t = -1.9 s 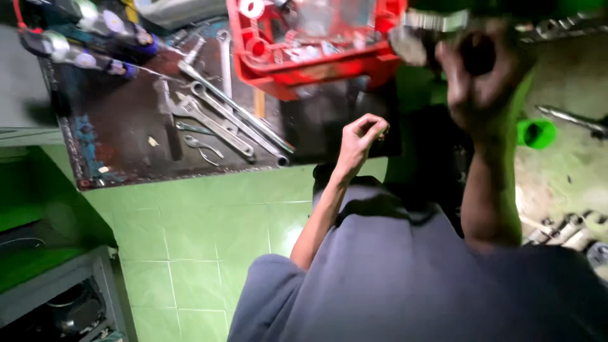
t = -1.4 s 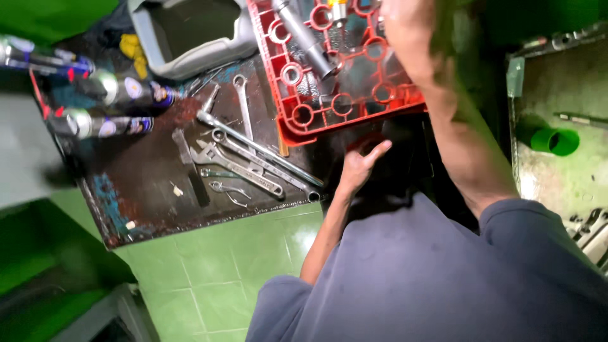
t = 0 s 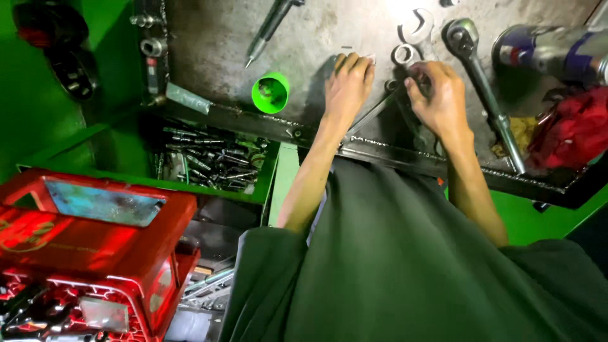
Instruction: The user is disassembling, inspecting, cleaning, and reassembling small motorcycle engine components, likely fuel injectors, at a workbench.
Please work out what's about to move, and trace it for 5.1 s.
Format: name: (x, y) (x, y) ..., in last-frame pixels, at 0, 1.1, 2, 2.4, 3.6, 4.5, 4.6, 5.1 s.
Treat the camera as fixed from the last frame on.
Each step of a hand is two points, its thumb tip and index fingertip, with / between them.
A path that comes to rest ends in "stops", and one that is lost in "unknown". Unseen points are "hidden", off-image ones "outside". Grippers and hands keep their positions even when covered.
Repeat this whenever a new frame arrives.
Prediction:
dark fuel injector body: (271, 27) hidden (417, 52) (392, 154) (335, 122) stops
small metal injector valve piece: hidden hidden hidden hidden hidden hidden (255, 241) (400, 323)
right hand: (412, 82)/(412, 71) (363, 65)/(357, 39) (414, 40)/(428, 37) (374, 162)/(371, 134) (284, 204)/(274, 198) (235, 232)/(236, 227) (251, 245)/(256, 244) (401, 323)/(403, 318)

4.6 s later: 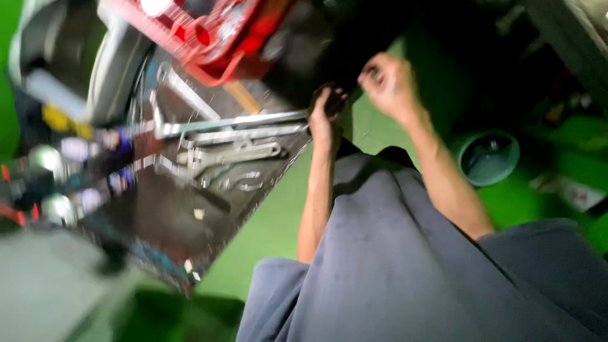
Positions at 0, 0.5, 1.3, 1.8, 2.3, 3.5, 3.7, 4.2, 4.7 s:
small metal injector valve piece: (372, 73) (502, 247) outside outside outside (488, 270) (487, 198) hidden hidden
left hand: (328, 95)/(330, 85) (470, 206)/(478, 203) outside outside outside (443, 259)/(445, 257) (424, 208)/(426, 207) (351, 87)/(338, 81) (336, 67)/(302, 31)
right hand: (362, 79)/(368, 79) (506, 246)/(509, 241) outside outside outside (496, 266)/(490, 258) (486, 196)/(483, 189) (354, 52)/(351, 45) (326, 41)/(322, 36)

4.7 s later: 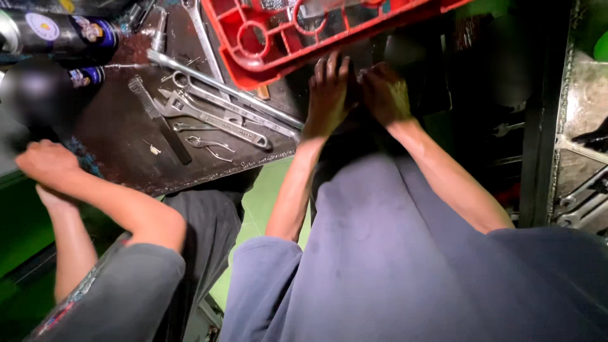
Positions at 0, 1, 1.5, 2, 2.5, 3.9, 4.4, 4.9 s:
small metal injector valve piece: hidden hidden hidden hidden hidden (420, 81) outside outside
left hand: (356, 101)/(346, 54) (325, 107)/(335, 60) (328, 108)/(338, 66) (332, 98)/(340, 70) (324, 104)/(339, 66) (347, 104)/(337, 52) (537, 162)/(564, 152) outside
right hand: (361, 77)/(361, 70) (349, 85)/(349, 78) (346, 77)/(346, 77) (354, 82)/(351, 73) (350, 86)/(352, 87) (415, 90)/(423, 87) outside unknown

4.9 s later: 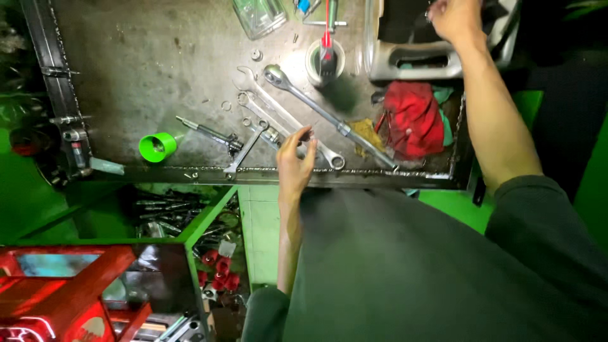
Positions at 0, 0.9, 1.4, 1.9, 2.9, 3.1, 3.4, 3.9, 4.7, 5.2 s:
small metal injector valve piece: (311, 159) (408, 78) (343, 98) (268, 89) (226, 58) (228, 51) (227, 47) (220, 36) (238, 35) (243, 81)
left hand: (313, 141)/(309, 128) (403, 92)/(400, 79) (337, 106)/(336, 101) (254, 95)/(263, 97) (205, 60)/(220, 60) (203, 47)/(223, 52) (204, 40)/(223, 45) (200, 39)/(218, 36) (207, 63)/(217, 51) (225, 149)/(236, 131)

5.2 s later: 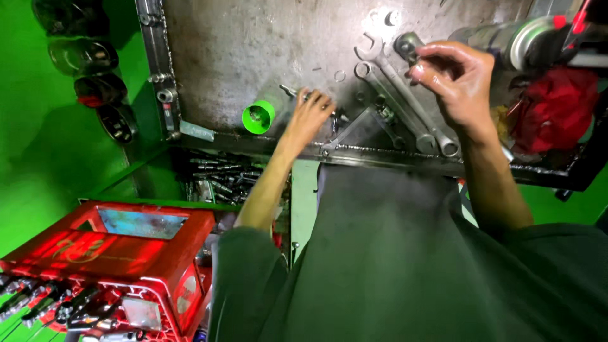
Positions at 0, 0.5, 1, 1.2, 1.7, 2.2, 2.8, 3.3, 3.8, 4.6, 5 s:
dark fuel injector body: (312, 103) (337, 89) (360, 105) (361, 105) (366, 108) (355, 104) (350, 113) stops
small metal injector valve piece: (415, 59) (399, 105) (385, 108) (382, 107) (384, 108) hidden hidden hidden hidden hidden hidden
left hand: (317, 121)/(335, 103) (346, 100)/(355, 82) (375, 122)/(366, 115) (376, 123)/(367, 110) (381, 124)/(374, 104) (371, 118)/(354, 111) (364, 128)/(355, 114) (362, 127)/(342, 126) (362, 124)/(341, 125) stops
right hand: (410, 71)/(419, 54) (397, 114)/(406, 94) (384, 122)/(389, 102) (383, 123)/(386, 105) (388, 119)/(391, 110) (379, 106)/(382, 100) (370, 119)/(371, 115) (369, 118)/(369, 116) (370, 114)/(371, 110) (368, 112)/(366, 106) (373, 115)/(373, 109)

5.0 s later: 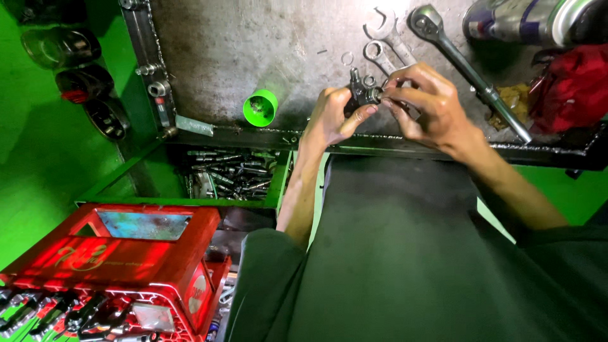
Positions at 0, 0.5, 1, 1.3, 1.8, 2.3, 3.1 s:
dark fuel injector body: (362, 93) (365, 91) (364, 90) (364, 90) (365, 90) (367, 95) (330, 85)
left hand: (376, 105)/(351, 107) (374, 103)/(356, 107) (377, 106)/(357, 108) (378, 105)/(348, 108) (378, 105)/(358, 107) (382, 108)/(357, 111) (347, 85)/(332, 95)
right hand: (389, 100)/(388, 93) (388, 96)/(391, 99) (384, 95)/(385, 92) (386, 92)/(387, 89) (385, 91)/(390, 88) (390, 94)/(389, 93) (399, 108)/(403, 82)

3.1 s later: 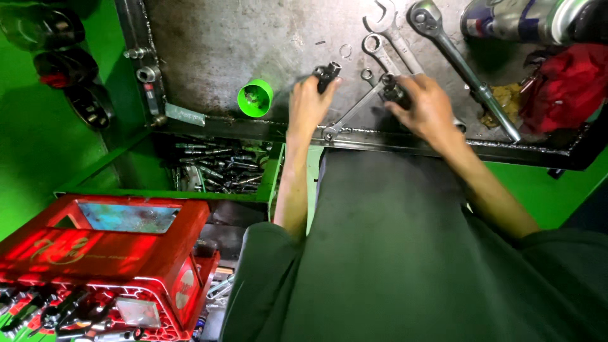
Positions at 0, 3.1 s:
dark fuel injector body: (326, 78) (393, 99)
cylindrical injector solenoid cap: (394, 91) (501, 106)
left hand: (343, 80)/(326, 90) (527, 92)/(513, 94)

